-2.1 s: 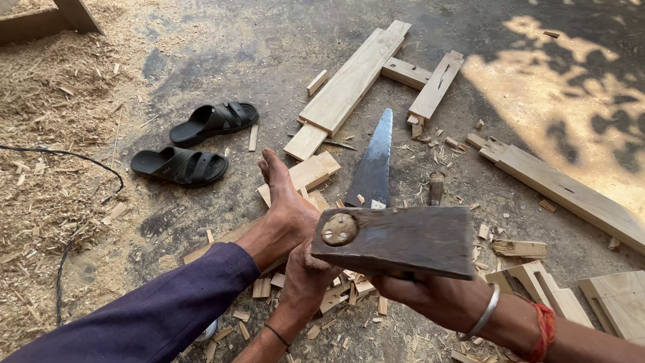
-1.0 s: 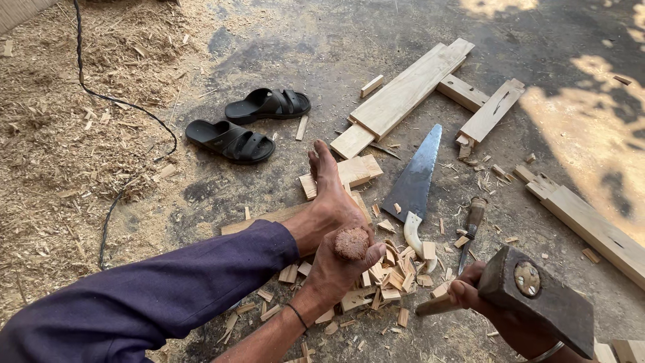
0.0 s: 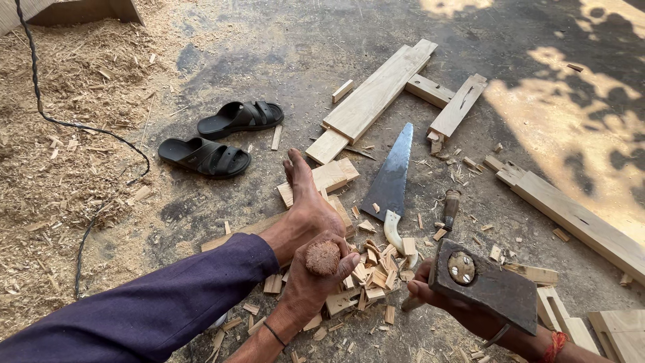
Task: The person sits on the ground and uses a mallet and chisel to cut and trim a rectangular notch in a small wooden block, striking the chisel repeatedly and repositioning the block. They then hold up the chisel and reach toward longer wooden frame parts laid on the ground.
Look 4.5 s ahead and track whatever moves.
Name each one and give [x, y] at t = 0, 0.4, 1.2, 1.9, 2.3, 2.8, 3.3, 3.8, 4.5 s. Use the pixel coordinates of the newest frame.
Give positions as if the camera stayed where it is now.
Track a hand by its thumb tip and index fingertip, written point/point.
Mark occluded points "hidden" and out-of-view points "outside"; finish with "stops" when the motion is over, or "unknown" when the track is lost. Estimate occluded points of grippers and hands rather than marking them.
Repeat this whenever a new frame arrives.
iron adze-style mallet with wooden handle: [480, 286] [451, 272] [428, 248] [409, 238] [405, 239] [504, 304] [498, 289] [489, 279] [477, 263]
wide chisel with wooden handle: [322, 259] [327, 259] hidden hidden hidden [318, 271] hidden hidden [343, 345]
small notched wooden block: [329, 233] [329, 233] [329, 233] [329, 233] [329, 233] [329, 233] [329, 233] [329, 233] [422, 283]
left hand: [358, 259]/[349, 261] [362, 265]/[352, 257] [383, 252]/[378, 238] [380, 259]/[374, 235] [375, 261]/[372, 246] [338, 272]/[328, 278] [370, 353]/[348, 329] [356, 312]/[354, 312] [343, 295]/[338, 284]
right hand: [412, 292]/[418, 288] [419, 294]/[401, 277] [412, 288]/[385, 267] [407, 279]/[412, 272] [403, 283]/[404, 268] [431, 301]/[424, 308] [440, 294]/[430, 277] [432, 282]/[431, 282] [427, 277]/[434, 282]

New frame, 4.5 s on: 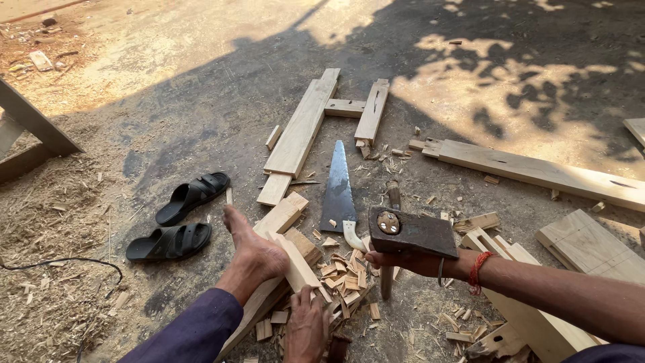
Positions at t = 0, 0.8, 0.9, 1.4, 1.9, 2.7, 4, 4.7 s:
iron adze-style mallet with wooden handle: [410, 234] [422, 240] [417, 246] [412, 256] [410, 235] [440, 229] [427, 230] [429, 232]
wide chisel with wooden handle: [338, 350] [338, 350] [338, 350] [338, 350] [338, 350] [338, 350] [321, 234] [347, 262]
small notched wooden block: [299, 268] [297, 263] [299, 263] [292, 280] [294, 275] [309, 289] hidden [291, 277]
left hand: [327, 312]/[320, 304] [317, 266]/[283, 266] [311, 266]/[283, 269] [294, 281]/[278, 284] [298, 275]/[285, 273] [251, 214]/[233, 211] [318, 236]/[317, 225] [357, 268]/[348, 268]
right hand: [374, 263]/[387, 265] [376, 264]/[374, 256] [377, 273]/[370, 263] [370, 278]/[370, 273] [372, 263]/[365, 258] [393, 255]/[393, 256] [382, 261]/[384, 260] [382, 264]/[386, 260]

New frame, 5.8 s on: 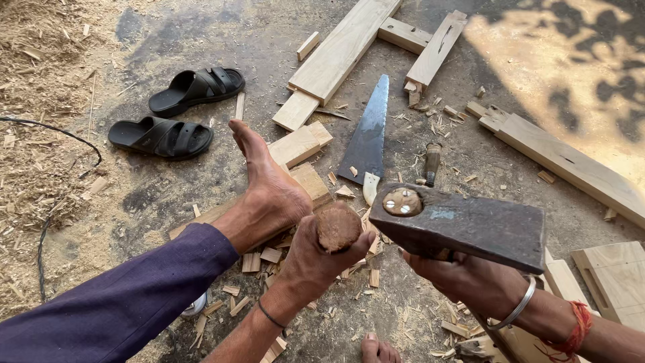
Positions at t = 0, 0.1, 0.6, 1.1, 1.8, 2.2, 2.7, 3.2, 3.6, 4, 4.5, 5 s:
iron adze-style mallet with wooden handle: [459, 228] [464, 221] [458, 230] [514, 245] [456, 217] [451, 218] [450, 218] [506, 199] [411, 215] [427, 198] [422, 204] [422, 206]
wide chisel with wooden handle: [338, 228] [337, 217] [345, 224] [351, 226] [342, 214] [344, 214] [339, 208] [340, 209] [334, 238] [330, 213] stops
left hand: [369, 241]/[351, 249] [370, 227]/[350, 233] [372, 234]/[360, 237] [374, 245]/[365, 238] [375, 219]/[358, 222] [372, 223]/[357, 222] [367, 217]/[353, 217] [367, 220]/[356, 221] [363, 245]/[354, 243] [366, 221]/[353, 219] [375, 223]/[367, 204] [371, 225]/[364, 211]
right hand: [412, 264]/[423, 270] [406, 254]/[429, 274] [406, 264]/[408, 262] [420, 251]/[424, 248] [406, 250]/[419, 258] [404, 254]/[419, 266] [405, 255]/[417, 258] [402, 250]/[400, 247] [387, 256]/[384, 251] [395, 244]/[396, 244] [393, 248]/[389, 239] [392, 251]/[390, 246]

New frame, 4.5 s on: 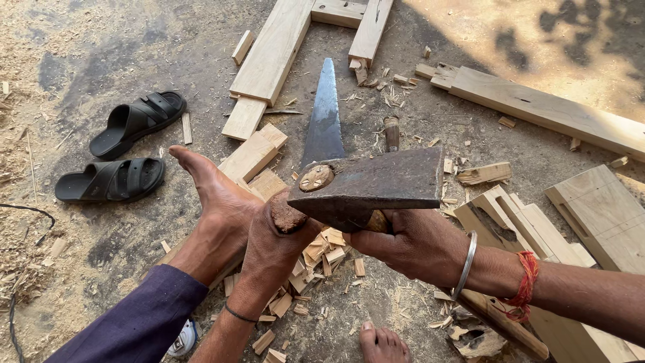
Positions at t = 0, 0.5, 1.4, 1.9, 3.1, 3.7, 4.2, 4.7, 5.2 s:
iron adze-style mallet with wooden handle: [370, 188] [372, 190] [373, 192] [388, 181] [328, 226] [358, 188] [339, 206] [313, 236] [316, 220]
wide chisel with wooden handle: [286, 214] [287, 216] [289, 218] [289, 205] [289, 257] [279, 224] [287, 235] [272, 243] [258, 249]
left hand: [330, 219]/[321, 200] [327, 221]/[320, 207] [327, 225]/[321, 206] [321, 211]/[311, 209] [328, 254]/[325, 244] [315, 223]/[307, 229] [326, 233]/[319, 228] [301, 251]/[296, 242] [291, 250]/[288, 240]
right hand: [350, 241]/[347, 231] [351, 243]/[350, 237] [352, 244]/[352, 238] [360, 235]/[371, 240] [348, 264]/[343, 249] [353, 244]/[346, 232] [349, 247]/[348, 241] [331, 275]/[328, 253] [334, 265]/[337, 252]

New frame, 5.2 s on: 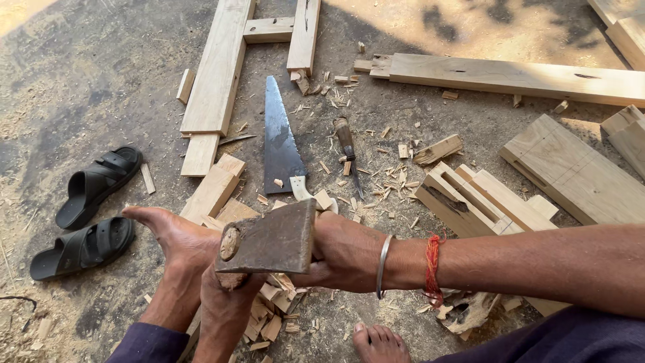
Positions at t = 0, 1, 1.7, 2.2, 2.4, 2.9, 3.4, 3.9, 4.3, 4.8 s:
iron adze-style mallet with wooden handle: [268, 241] [296, 238] [270, 260] [331, 237] [364, 225] [390, 205] [376, 214] [336, 135] [284, 223] [295, 192]
wide chisel with wooden handle: [231, 280] [234, 281] [208, 281] [188, 282] [182, 289] [188, 295] [198, 297] [238, 256] [245, 282] [211, 279]
left hand: [264, 272]/[259, 263] [275, 250]/[253, 221] [124, 212]/[160, 224] [174, 263]/[169, 238] [210, 287]/[185, 269] [224, 278]/[200, 260] [239, 285]/[230, 283] [261, 247]/[252, 247] [264, 264]/[254, 259] [223, 247]/[227, 246]
right hand: [293, 279]/[297, 266] [298, 296]/[299, 285] [292, 284]/[288, 272] [292, 286]/[279, 271] [293, 283]/[279, 268] [341, 245]/[342, 235] [316, 254]/[327, 243] [299, 230]/[309, 222] [297, 271]/[296, 254] [287, 259]/[306, 262]

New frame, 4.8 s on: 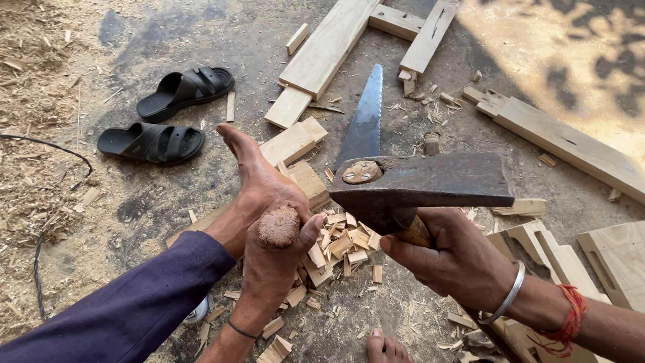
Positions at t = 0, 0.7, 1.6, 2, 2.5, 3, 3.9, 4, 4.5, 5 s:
iron adze-style mallet with wooden handle: [418, 188] [408, 194] [397, 204] [392, 255] [332, 231] [384, 207] [356, 234] [333, 231] [424, 262] hidden
wide chisel with wooden handle: [279, 228] [267, 231] [274, 237] [276, 237] [279, 238] [282, 238] [284, 262] [270, 262] [172, 261] [60, 257]
left hand: [304, 204]/[303, 205] [290, 222]/[292, 215] [298, 221]/[291, 189] [319, 183]/[226, 131] [301, 163]/[237, 129] [323, 172]/[226, 123] [326, 256]/[319, 237] [328, 254]/[323, 238] [174, 230]/[167, 230] [20, 203]/[25, 206]
right hand: [384, 246]/[394, 256] [383, 253]/[394, 262] [380, 262]/[370, 238] [359, 290]/[349, 264] [356, 270]/[357, 258] [376, 263]/[370, 243] [355, 281]/[347, 265] [359, 272]/[366, 272] [403, 270]/[411, 274] [219, 176]/[221, 167]

